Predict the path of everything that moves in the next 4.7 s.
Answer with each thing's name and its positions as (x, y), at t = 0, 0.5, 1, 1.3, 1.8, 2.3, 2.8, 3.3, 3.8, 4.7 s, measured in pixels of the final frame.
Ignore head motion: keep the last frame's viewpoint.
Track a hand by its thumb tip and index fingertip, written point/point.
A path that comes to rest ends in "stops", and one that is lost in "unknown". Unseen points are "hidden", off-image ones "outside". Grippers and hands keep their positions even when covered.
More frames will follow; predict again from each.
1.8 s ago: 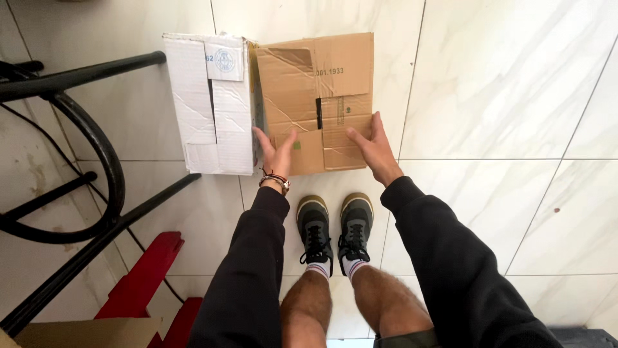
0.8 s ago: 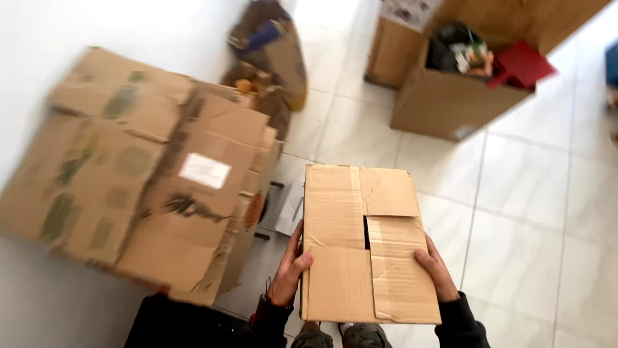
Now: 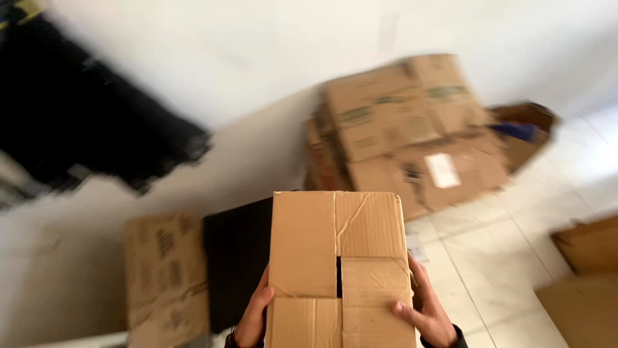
brown cardboard box with green stripe: (339, 273) (256, 257) (261, 255) (262, 253) (260, 250) (255, 243) (247, 234) (242, 224) (246, 228) (247, 230)
left hand: (271, 286)/(283, 254) (236, 271)/(227, 261) (263, 277)/(257, 274) (273, 269)/(246, 260) (275, 265)/(238, 255) (240, 259)/(231, 246) (186, 230)/(222, 226) (223, 240)/(216, 234) (263, 249)/(227, 234) (260, 243)/(222, 231)
right hand: (396, 303)/(403, 252) (277, 266)/(314, 228) (268, 274)/(305, 235) (274, 274)/(308, 237) (282, 263)/(303, 236) (307, 241)/(307, 230) (304, 205)/(296, 212) (295, 227)/(298, 211) (261, 268)/(292, 218) (277, 268)/(296, 222)

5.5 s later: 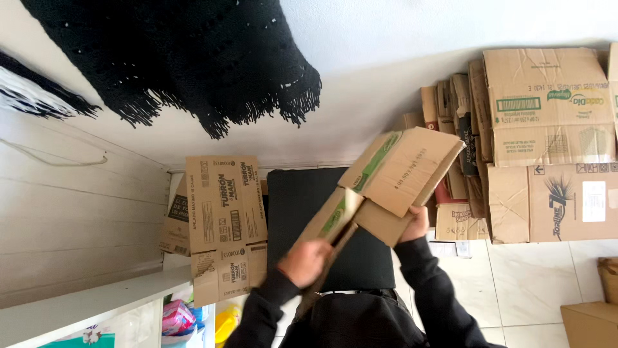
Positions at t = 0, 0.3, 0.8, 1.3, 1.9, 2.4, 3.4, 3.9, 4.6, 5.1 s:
brown cardboard box with green stripe: (372, 198) (353, 195) (399, 172) (563, 178) (570, 126) (556, 128) stops
white Escolar cardboard box: (446, 248) (446, 248) (446, 248) (446, 248) (446, 248) (446, 248) (446, 248) (446, 248) (455, 279) (557, 326)
left hand: (325, 248)/(330, 238) (349, 253)/(348, 232) (321, 240)/(310, 224) (429, 220)/(426, 203) (491, 143)/(470, 131) (511, 191)/(493, 163) (515, 287)/(508, 281) (452, 257)/(447, 247) (447, 273)/(442, 259) (542, 320)/(542, 294)
right hand: (411, 204)/(402, 194) (359, 213)/(362, 213) (401, 235)/(409, 224) (564, 255)/(571, 239) (573, 181)/(565, 183) (571, 207)/(568, 205) (507, 305)/(500, 302) (457, 267)/(454, 266) (463, 280)/(461, 295) (543, 326)/outside

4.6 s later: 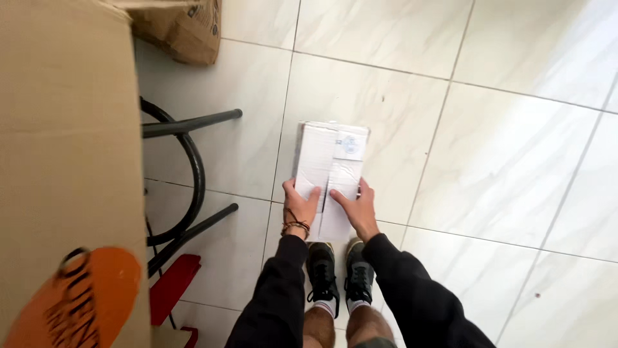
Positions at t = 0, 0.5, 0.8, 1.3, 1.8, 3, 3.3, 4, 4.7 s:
white Escolar cardboard box: (330, 179) (474, 270) hidden hidden hidden outside outside outside outside
left hand: (319, 188)/(297, 179) (411, 310)/(335, 249) unknown
right hand: (328, 188)/(360, 175) (431, 315)/(580, 229) unknown

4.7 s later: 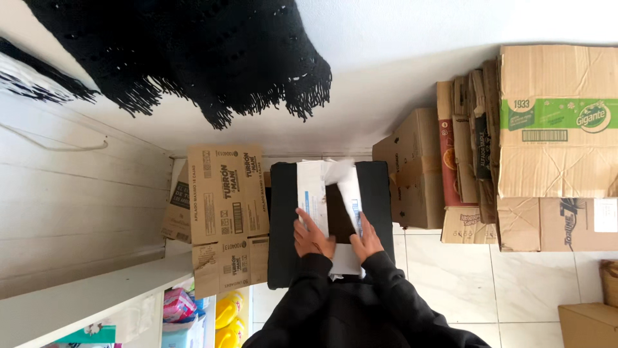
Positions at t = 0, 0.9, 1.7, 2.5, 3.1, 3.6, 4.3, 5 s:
white Escolar cardboard box: (330, 217) (338, 201) (346, 195) (355, 218) (336, 214) (337, 199) (360, 209) (346, 218)
left hand: (335, 236)/(298, 209) (296, 230)/(296, 222) (315, 209)/(315, 199) (349, 224)/(347, 211) (327, 237)/(290, 233) (319, 255)/(298, 245) (302, 245)/(312, 224) (306, 236)/(300, 224)
right hand: (353, 234)/(361, 211) (377, 207)/(378, 201) (327, 258)/(337, 221) (372, 221)/(357, 212) (364, 244)/(383, 235) (376, 226)/(381, 228) (440, 197)/(396, 213) (380, 209)/(387, 210)

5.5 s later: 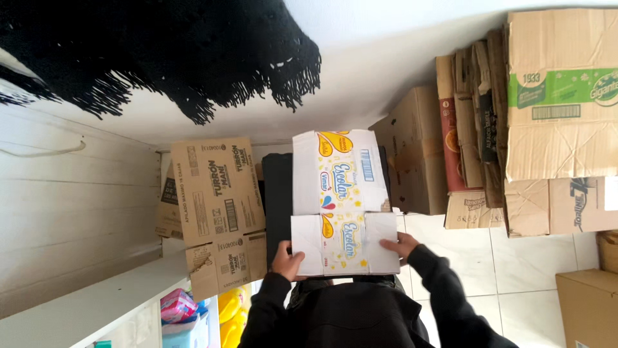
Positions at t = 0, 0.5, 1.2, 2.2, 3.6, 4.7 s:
brown cardboard box with green stripe: (565, 94) (565, 94) (565, 94) (610, 86) outside (397, 183)
white Escolar cardboard box: (343, 205) (338, 207) (332, 208) (405, 195) (509, 82) (583, 77)
left hand: (308, 252)/(296, 242) (320, 253)/(303, 261) (321, 228)/(320, 210) (446, 258)/(418, 230) (605, 135)/(607, 148) (265, 227)/(236, 197)
right hand: (378, 240)/(386, 238) (370, 237)/(386, 241) (458, 212)/(450, 201) outside outside (515, 249)/(508, 213)

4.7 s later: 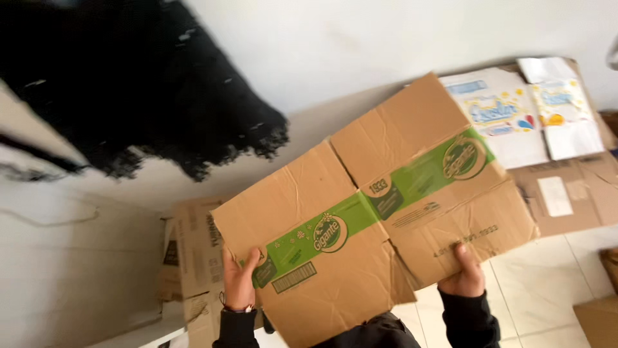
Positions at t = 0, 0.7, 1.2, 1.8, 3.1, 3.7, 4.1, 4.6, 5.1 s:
brown cardboard box with green stripe: (372, 213) (301, 235) (285, 229) (302, 248) (307, 248) (310, 233) (307, 240) (308, 240) (313, 236)
left hand: (254, 252)/(231, 232) (172, 252)/(171, 252) (197, 262)/(200, 253) (216, 243)/(216, 244) (272, 267)/(257, 237) (273, 267)/(256, 233) (319, 250)/(296, 228) (309, 236)/(303, 202) (326, 210)/(320, 194)
right hand: (462, 247)/(457, 221) (379, 268)/(376, 252) (385, 277)/(388, 251) (365, 214)/(378, 219) (336, 329)/(302, 256) (328, 245)/(324, 220) (326, 248)/(345, 207) (311, 255)/(330, 212) (354, 237)/(341, 204)

